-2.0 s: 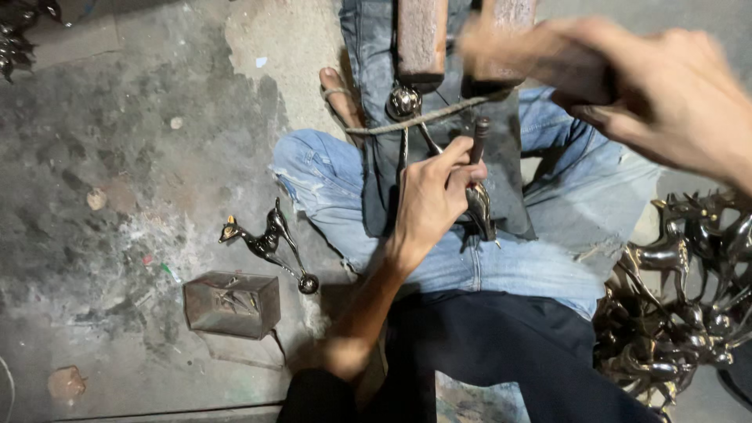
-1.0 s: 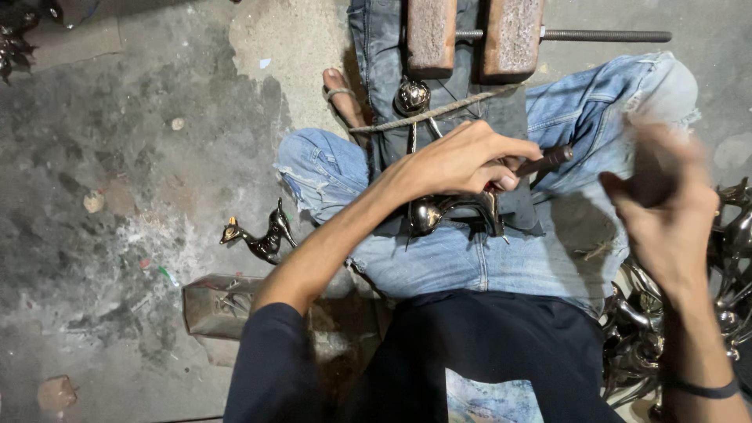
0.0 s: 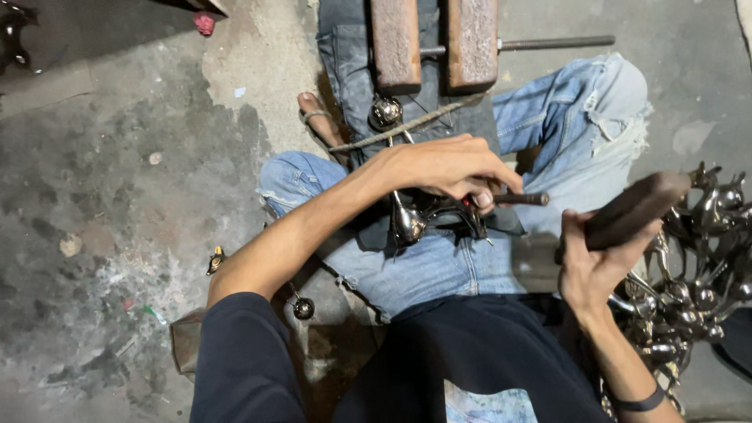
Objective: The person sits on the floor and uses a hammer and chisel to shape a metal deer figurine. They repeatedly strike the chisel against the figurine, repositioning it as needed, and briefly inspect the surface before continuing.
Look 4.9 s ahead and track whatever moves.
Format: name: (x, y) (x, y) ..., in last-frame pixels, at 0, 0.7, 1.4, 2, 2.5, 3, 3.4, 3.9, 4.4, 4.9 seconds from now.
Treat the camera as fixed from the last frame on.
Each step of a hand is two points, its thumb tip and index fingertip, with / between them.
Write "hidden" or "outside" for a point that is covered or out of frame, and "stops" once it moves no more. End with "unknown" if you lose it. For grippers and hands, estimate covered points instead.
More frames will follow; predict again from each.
metal chisel with red band: (512, 199) (514, 177) (505, 163) (494, 167) (440, 169) (430, 172) (433, 176) (434, 179) (450, 175) (462, 166)
flat wooden mallet stick: (625, 215) (652, 151) (644, 129) (548, 138) (617, 154) (540, 69) (434, 109) (483, 108) (515, 79) (528, 115)
left hand: (482, 196)/(515, 195) (489, 185)/(517, 176) (484, 184)/(501, 160) (479, 183)/(494, 158) (452, 181)/(447, 165) (443, 179)/(440, 178) (442, 182)/(441, 181) (447, 184)/(443, 184) (451, 180)/(453, 179) (453, 180)/(456, 162)
right hand: (565, 228)/(584, 202) (593, 164)/(606, 153) (595, 148)/(619, 121) (557, 163)/(540, 125) (571, 143)/(596, 130) (528, 72)/(548, 57) (483, 114)/(429, 78) (508, 89)/(444, 80) (520, 105)/(499, 51) (564, 109)/(536, 87)

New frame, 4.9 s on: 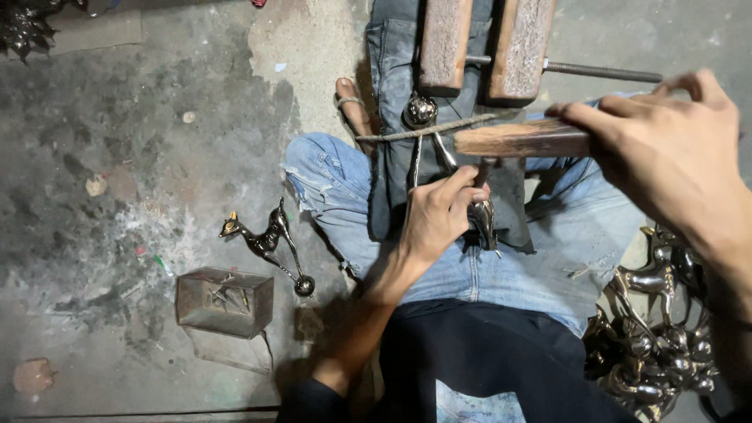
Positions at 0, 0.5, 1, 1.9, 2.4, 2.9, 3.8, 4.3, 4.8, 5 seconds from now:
metal chisel with red band: (482, 176) (507, 184) (516, 197) (494, 167) (496, 172) (476, 177) (427, 161) (503, 165) (508, 172) (510, 167)
flat wooden mallet stick: (558, 136) (625, 161) (616, 201) (628, 180) (575, 155) (550, 132) (577, 133) (619, 164) (625, 157) (679, 140)
left hand: (470, 188)/(477, 172) (483, 197)/(503, 178) (477, 201)/(525, 188) (481, 176)/(491, 168) (480, 181)/(497, 164) (463, 187)/(473, 170) (435, 168)/(430, 155) (491, 176)/(514, 162) (493, 178)/(513, 174) (494, 177)/(510, 171)
right hand: (597, 137)/(572, 110) (588, 173)/(626, 131) (598, 200)/(627, 182) (580, 196)/(595, 197) (591, 175)/(591, 143) (569, 147)/(547, 105) (575, 166)/(584, 117) (573, 184)/(593, 173) (588, 179)/(620, 127) (611, 158)/(676, 114)

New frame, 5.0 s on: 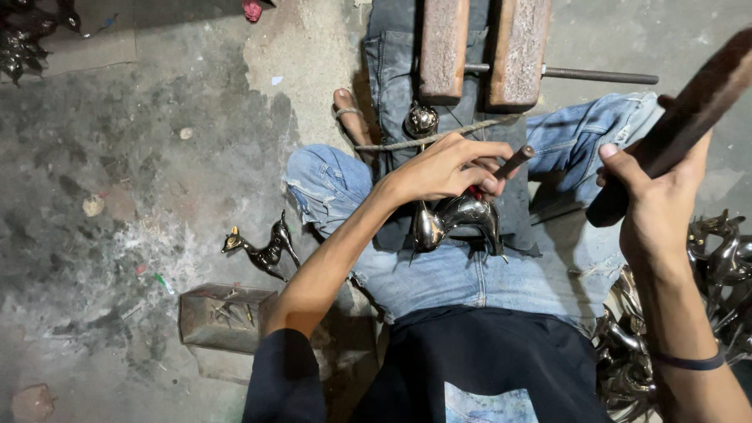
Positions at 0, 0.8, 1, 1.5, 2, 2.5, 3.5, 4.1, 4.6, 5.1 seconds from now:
metal chisel with red band: (505, 168) (455, 167) (442, 176) (439, 177) (451, 172) (457, 159) (423, 174) (492, 179) (514, 185) (519, 142)
flat wooden mallet stick: (670, 135) (570, 113) (529, 102) (482, 114) (499, 101) (518, 86) (586, 130) (499, 198) stops
left hand: (490, 179)/(505, 172) (474, 176)/(463, 168) (463, 180)/(447, 177) (459, 180)/(442, 179) (464, 179)/(456, 171) (465, 174)/(462, 160) (443, 185)/(436, 171) (480, 210)/(492, 164) (420, 180)/(424, 170) (427, 138)/(431, 128)
right hand: (605, 155)/(665, 110) (546, 151)/(568, 122) (513, 136)/(534, 106) (485, 105)/(448, 89) (500, 121)/(467, 83) (558, 111)/(522, 73) (570, 172)/(604, 129) (487, 186)/(493, 177) (487, 190)/(524, 177) (488, 148)/(494, 136)

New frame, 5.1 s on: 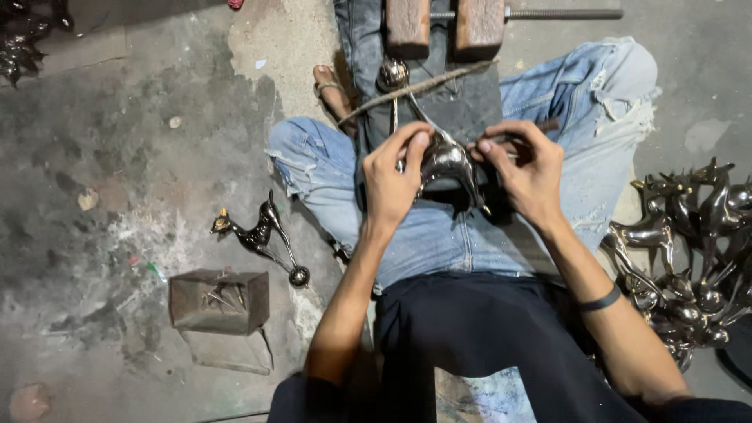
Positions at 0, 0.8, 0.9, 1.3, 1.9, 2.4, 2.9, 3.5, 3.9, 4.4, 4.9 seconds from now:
metal chisel with red band: (515, 135) (517, 114) (518, 114) (511, 120) (511, 115) (513, 115) (520, 118) (536, 143) (540, 158) (544, 177) (626, 174)
left hand: (422, 135)/(425, 126) (423, 110)/(426, 102) (421, 111)/(424, 104) (415, 114)/(418, 107) (414, 112)/(417, 105) (414, 112)/(418, 105) (419, 110)/(422, 102) (426, 109)/(429, 98) (431, 107)/(436, 97) (433, 109)/(438, 99) (427, 115)/(431, 107)
right hand: (484, 142)/(489, 131) (485, 124)/(493, 102) (484, 123)/(492, 104) (478, 125)/(482, 116) (475, 122)/(479, 118) (482, 124)/(486, 115) (483, 125)/(487, 116) (495, 145)/(497, 138) (496, 161)/(500, 153) (501, 181)/(502, 172) (561, 168)/(572, 162)

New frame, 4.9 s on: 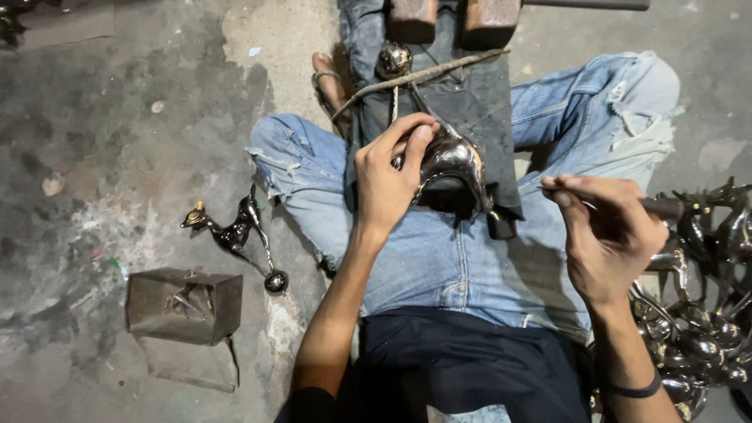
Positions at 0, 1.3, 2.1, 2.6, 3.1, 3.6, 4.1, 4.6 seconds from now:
metal chisel with red band: (623, 200) (445, 129) (469, 126) (445, 120) (415, 137) (410, 144) (429, 131) (330, 112)
flat wooden mallet stick: (502, 209) (619, 128) (601, 56) (536, 73) (485, 12) (515, 22) (504, 86) (547, 120)
left hand: (424, 128)/(429, 121) (449, 149)/(454, 127) (462, 148)/(483, 120) (436, 135)/(447, 107) (420, 149)/(412, 135) (422, 153)/(414, 145) (427, 148)/(427, 124) (338, 99)/(331, 93)
right hand: (557, 190)/(569, 184) (645, 126)/(623, 127) (579, 100)/(618, 41) (560, 105)/(541, 35) (524, 64)/(485, 5) (522, 61)/(502, 2) (550, 109)/(505, 56) (522, 135)/(523, 130)

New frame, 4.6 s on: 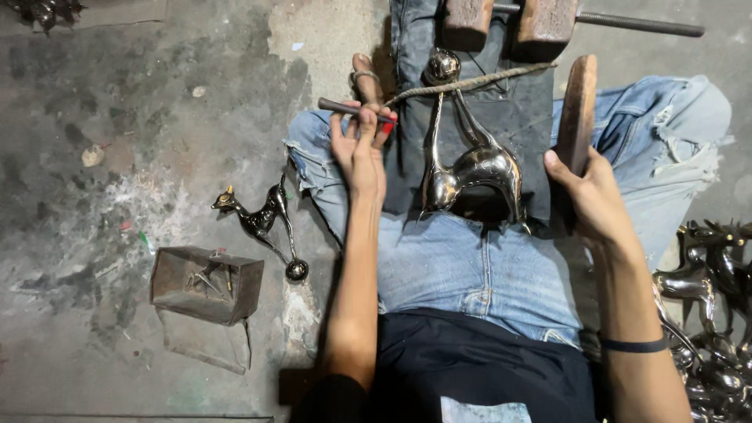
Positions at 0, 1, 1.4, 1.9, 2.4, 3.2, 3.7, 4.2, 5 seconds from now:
metal chisel with red band: (356, 112) (386, 157) (393, 158) (443, 190) (470, 189) (476, 196) (490, 205) (503, 213) (512, 225)
flat wooden mallet stick: (573, 139) (594, 203) (614, 201) (679, 198) (640, 168) (577, 147) (571, 202) (614, 226) (634, 255)
left hand: (366, 99)/(359, 93) (398, 153)/(392, 140) (405, 158)/(398, 146) (460, 212)/(457, 200) (464, 209)/(469, 188) (463, 208)/(485, 188) (475, 227)/(498, 199) (485, 223)/(515, 199) (486, 228)/(518, 222)
right hand: (545, 152)/(547, 147) (552, 225)/(565, 219) (567, 227)/(579, 223) (627, 240)/(666, 236) (598, 220)/(639, 198) (585, 212)/(574, 131) (581, 246)/(605, 170) (583, 273)/(624, 201) (593, 273)/(656, 234)

